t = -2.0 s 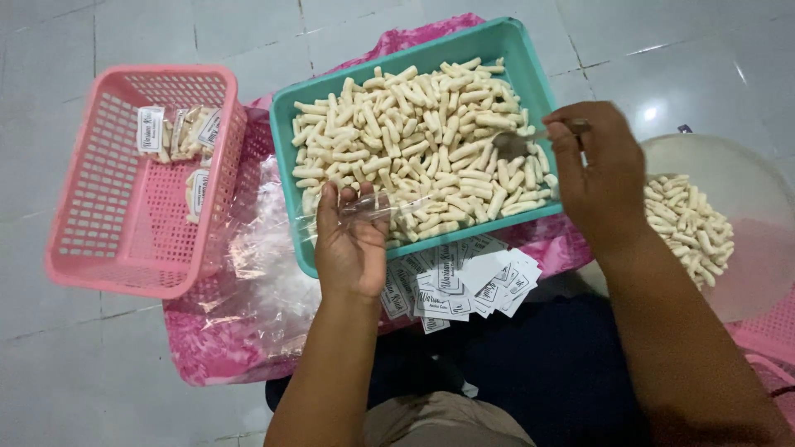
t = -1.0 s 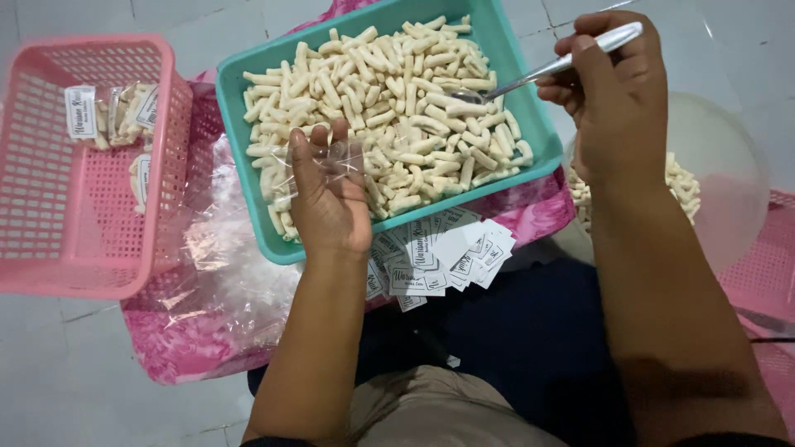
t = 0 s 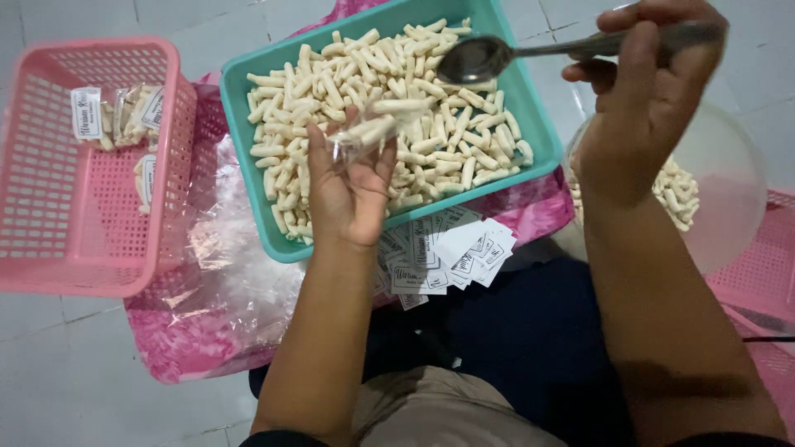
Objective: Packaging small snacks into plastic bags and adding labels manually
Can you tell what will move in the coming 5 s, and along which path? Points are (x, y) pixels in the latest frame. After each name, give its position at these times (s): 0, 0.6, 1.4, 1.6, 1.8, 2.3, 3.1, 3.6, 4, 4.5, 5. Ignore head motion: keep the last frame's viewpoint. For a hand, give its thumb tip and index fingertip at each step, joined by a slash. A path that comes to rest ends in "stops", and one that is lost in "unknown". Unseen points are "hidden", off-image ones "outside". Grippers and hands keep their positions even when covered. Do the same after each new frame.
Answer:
metal spoon: (565, 48) (463, 118) (508, 92) (491, 95) (544, 69) (459, 122) (496, 87) (510, 95) (459, 113) (482, 102) (531, 77)
small clear plastic snack bag: (373, 129) (345, 134) (402, 140) (392, 131) (380, 127) (336, 127) (402, 138) (393, 138) (339, 129) (343, 135) (408, 138)
left hand: (307, 132)/(333, 126) (282, 140)/(293, 131) (341, 136)/(353, 122) (335, 134)/(352, 128) (317, 133)/(338, 126) (277, 140)/(293, 127) (339, 138)/(364, 123) (333, 135)/(371, 123) (277, 136)/(304, 115) (288, 142)/(303, 124) (349, 139)/(376, 127)
right hand: (629, 34)/(644, 15) (474, 101)/(476, 89) (548, 64)/(564, 44) (527, 102)/(550, 85) (583, 68)/(606, 52) (477, 100)/(478, 90) (538, 57)/(558, 35) (575, 71)/(599, 54) (484, 86)/(488, 78) (523, 68)/(531, 57) (581, 47)/(608, 28)

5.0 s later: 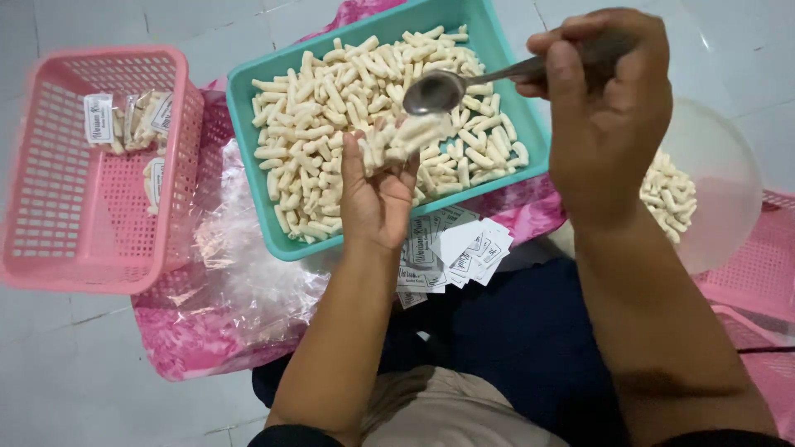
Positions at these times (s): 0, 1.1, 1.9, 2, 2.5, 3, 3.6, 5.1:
metal spoon: (509, 72) (440, 144) stops
small clear plastic snack bag: (402, 138) (424, 137) (445, 156) (451, 161) (437, 165) (441, 168) (419, 184) (416, 206)
left hand: (344, 140)/(371, 128) (368, 165)/(377, 130) (425, 201)/(408, 156) (428, 201)/(422, 166) (432, 207)/(416, 162) (429, 203)/(420, 177) (408, 174)/(406, 155) (390, 197)/(407, 176)
right hand: (563, 44)/(587, 25) (463, 149)/(472, 142) (525, 138)/(504, 130) (521, 137)/(500, 131) (451, 171)/(449, 134) (448, 182)/(462, 95) (433, 186)/(434, 136) (425, 193)/(426, 159)

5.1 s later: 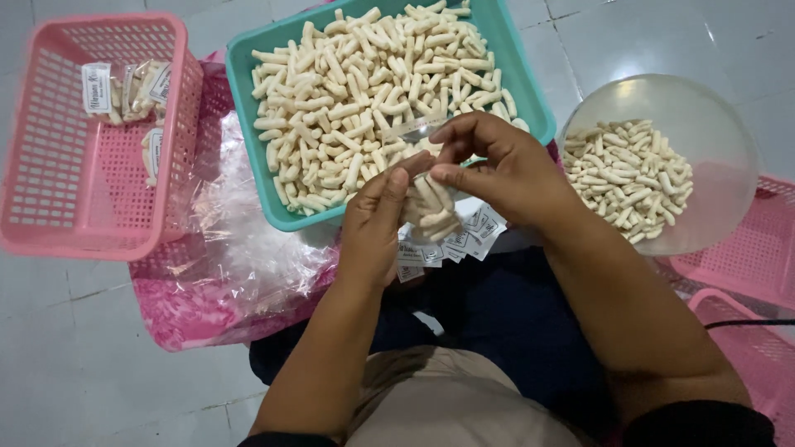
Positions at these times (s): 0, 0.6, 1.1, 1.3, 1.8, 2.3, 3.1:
small clear plastic snack bag: (426, 189) (424, 267) (377, 268) (389, 264) (383, 257) (363, 245) (383, 252)
white printed paper label: hidden hidden hidden hidden (499, 159) (469, 224) (421, 254)
left hand: (401, 177)/(419, 157) (423, 280)/(431, 255) (378, 287)/(376, 255) (392, 284)/(384, 252) (393, 287)/(383, 247) (353, 261)/(347, 237) (383, 261)/(363, 249)
right hand: (437, 176)/(439, 141) (439, 237)/(424, 222) (448, 240)/(444, 202) (435, 233)/(444, 201) (501, 168)/(514, 138) (464, 223)/(469, 209) (430, 260)/(424, 242)

